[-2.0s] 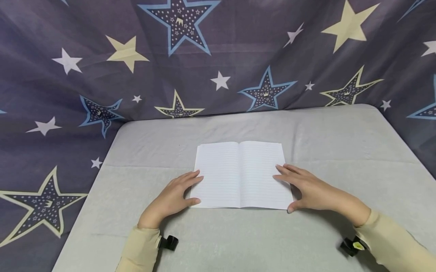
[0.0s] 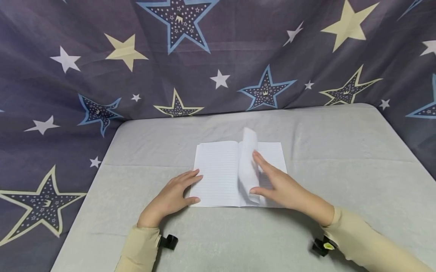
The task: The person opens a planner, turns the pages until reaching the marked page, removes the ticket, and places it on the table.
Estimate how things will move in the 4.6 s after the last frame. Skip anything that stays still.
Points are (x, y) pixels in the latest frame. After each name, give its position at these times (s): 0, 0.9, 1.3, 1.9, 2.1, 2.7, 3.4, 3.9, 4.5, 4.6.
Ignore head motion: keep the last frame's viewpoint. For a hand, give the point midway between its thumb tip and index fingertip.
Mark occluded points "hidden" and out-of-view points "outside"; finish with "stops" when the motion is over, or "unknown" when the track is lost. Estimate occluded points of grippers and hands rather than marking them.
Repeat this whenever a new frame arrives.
right hand: (248, 172) (208, 185) (221, 181) (274, 191) (276, 192) (275, 179) (244, 178) (231, 183) unknown

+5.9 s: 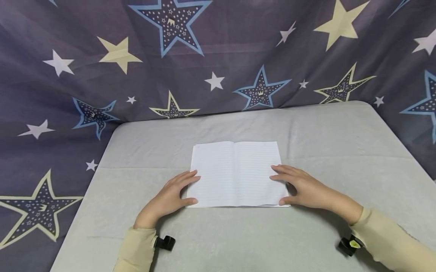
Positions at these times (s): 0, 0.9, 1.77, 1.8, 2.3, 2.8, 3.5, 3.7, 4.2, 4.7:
right hand: (270, 190) (260, 173) (224, 185) (223, 186) (220, 192) (220, 195) (266, 191) (273, 192) (272, 193) (270, 177)

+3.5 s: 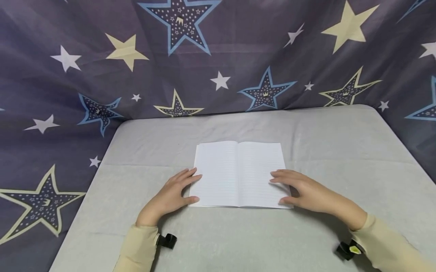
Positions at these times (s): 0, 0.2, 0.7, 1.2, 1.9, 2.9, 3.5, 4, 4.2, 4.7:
yellow paper ticket: hidden hidden hidden hidden (255, 170) (255, 170) (255, 170) (255, 172) (255, 172) (267, 160)
right hand: (270, 191) (276, 194) (276, 194) (275, 178) (241, 184) (230, 194) (247, 161) (257, 148) (257, 149) (269, 137)

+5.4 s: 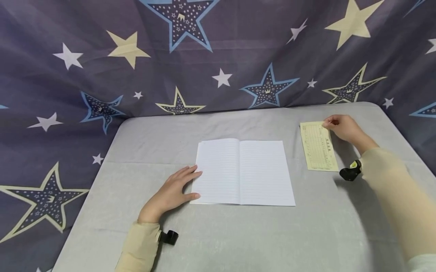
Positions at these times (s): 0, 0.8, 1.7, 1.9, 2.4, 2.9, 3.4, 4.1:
lined planner notebook: (240, 172) (240, 172) (240, 172) (240, 172) (240, 173) (240, 172) (242, 170) (267, 173)
left hand: (196, 183) (196, 183) (196, 178) (194, 174) (194, 174) (192, 173) (197, 163) (269, 160)
right hand: (318, 123) (311, 128) (282, 182) (282, 183) (281, 183) (281, 184) (282, 184) (287, 183)

